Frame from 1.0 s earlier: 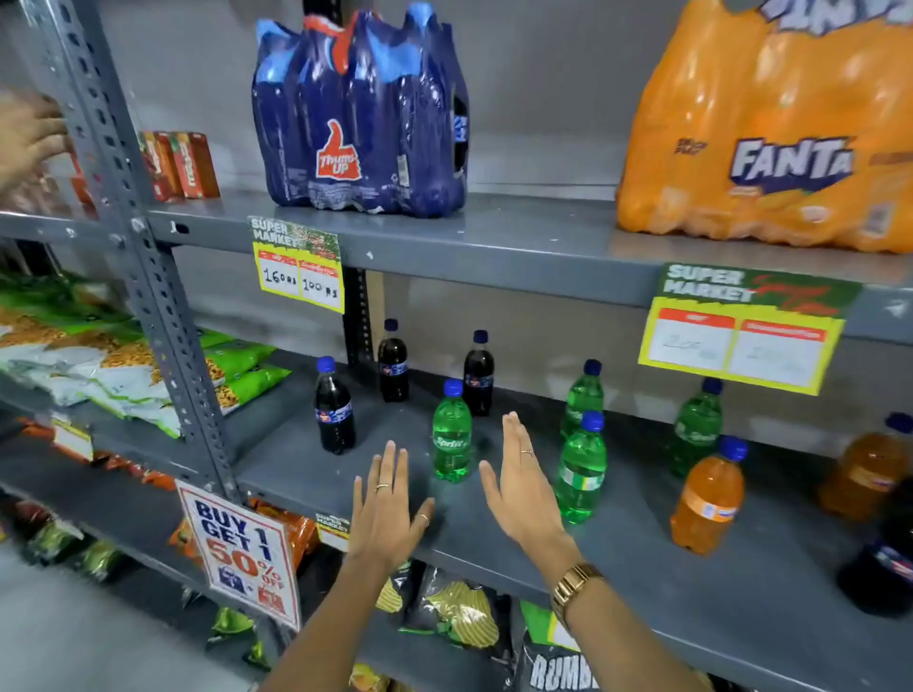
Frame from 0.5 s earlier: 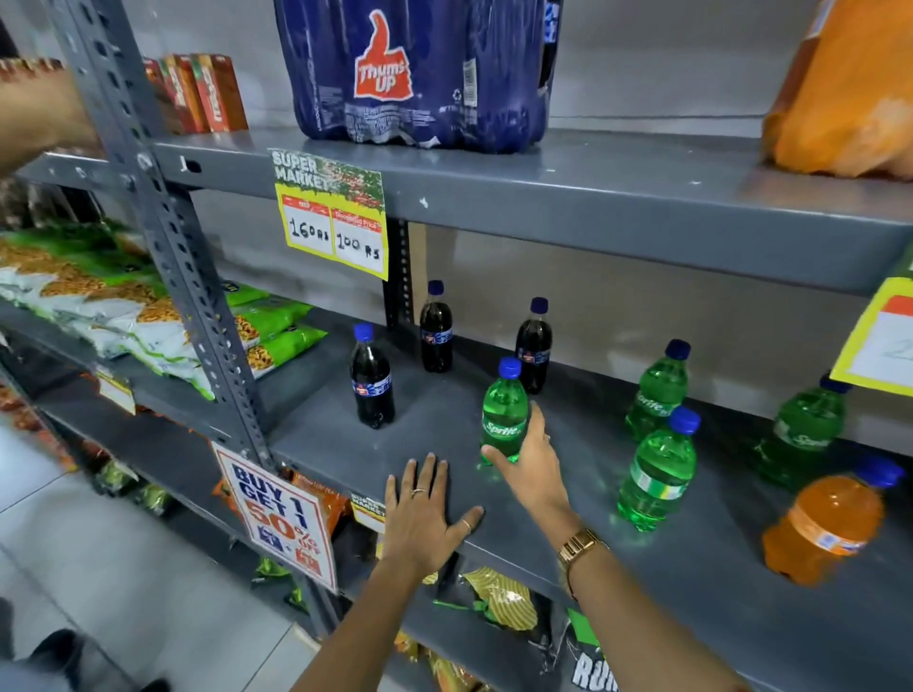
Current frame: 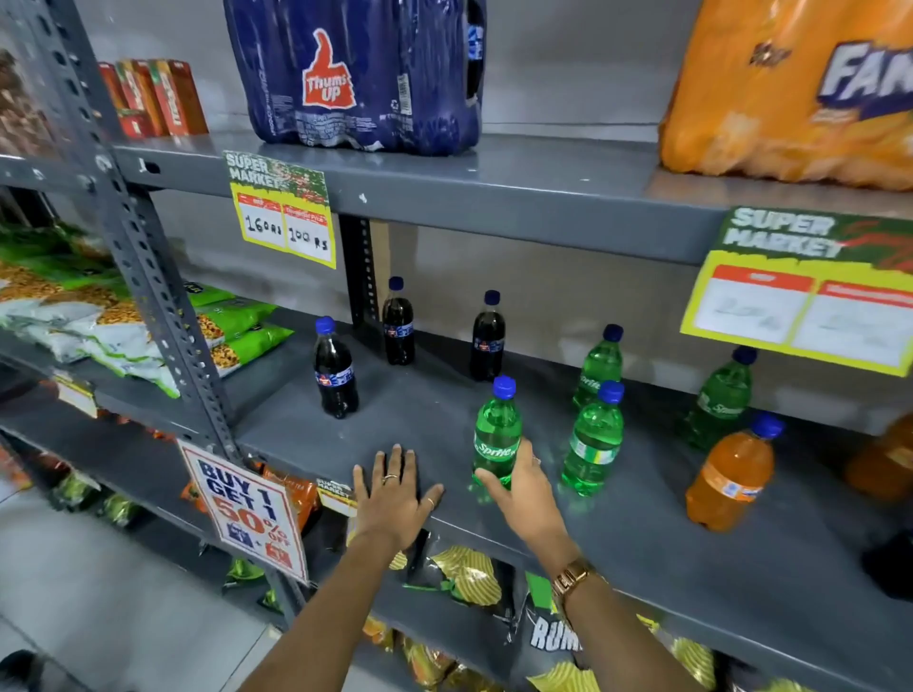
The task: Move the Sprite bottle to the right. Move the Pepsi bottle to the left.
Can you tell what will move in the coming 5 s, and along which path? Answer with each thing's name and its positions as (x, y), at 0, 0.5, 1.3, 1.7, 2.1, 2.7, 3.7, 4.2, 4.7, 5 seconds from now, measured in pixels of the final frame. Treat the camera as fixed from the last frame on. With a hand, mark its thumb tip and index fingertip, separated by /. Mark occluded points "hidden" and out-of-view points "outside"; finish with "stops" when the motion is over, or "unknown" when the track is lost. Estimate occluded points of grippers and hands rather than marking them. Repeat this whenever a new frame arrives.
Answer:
green Sprite bottle: (496, 434) (657, 509) (812, 504) stops
dark Pepsi bottle: (894, 562) (894, 562) (894, 562) (894, 562) outside (765, 541) (485, 424) (459, 403) stops
left hand: (438, 480)/(406, 445) (564, 539)/(543, 493) (676, 577)/(633, 511) (676, 577)/(634, 512) (674, 575)/(633, 511) (601, 556)/(595, 509) (443, 495)/(398, 436) (443, 496)/(398, 435) (449, 488)/(422, 450) (495, 503)/(472, 462)
right hand: (479, 468)/(505, 446) (635, 541)/(668, 516) (771, 534)/(812, 513) (877, 590)/outside (878, 566)/outside (726, 581)/(759, 568) (464, 455)/(492, 442) (441, 440)/(472, 417) (542, 468)/(565, 469) (560, 465)/(612, 451)

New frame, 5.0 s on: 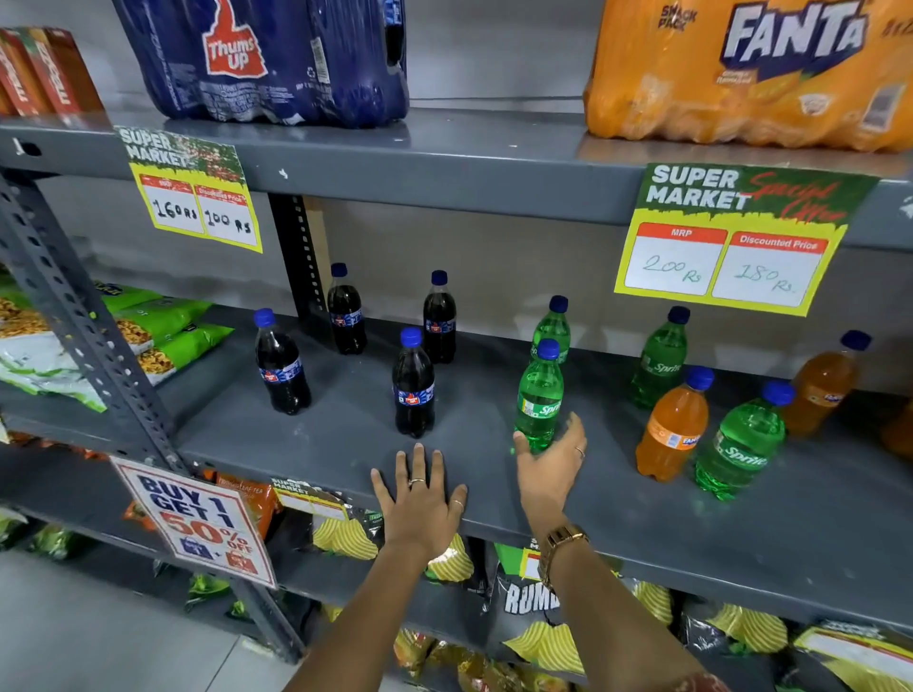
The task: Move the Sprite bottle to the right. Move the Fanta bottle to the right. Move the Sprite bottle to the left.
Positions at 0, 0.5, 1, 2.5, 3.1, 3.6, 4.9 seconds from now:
green Sprite bottle: (742, 444) (742, 444) (742, 444) (742, 444) (742, 444) (742, 444) (679, 434)
orange Fanta bottle: (673, 428) (673, 428) (673, 428) (853, 488) (870, 470) stops
left hand: (458, 481)/(432, 444) (458, 480)/(433, 445) (564, 509)/(550, 471) (705, 541)/(679, 490) (702, 540)/(677, 488) (707, 541)/(674, 485) (645, 542)/(599, 470)
right hand: (519, 437)/(566, 418) (516, 450)/(554, 427) (640, 470)/(682, 466) (811, 519)/(859, 514) (824, 500)/(873, 494) (781, 510)/(816, 508) (668, 483)/(708, 450)

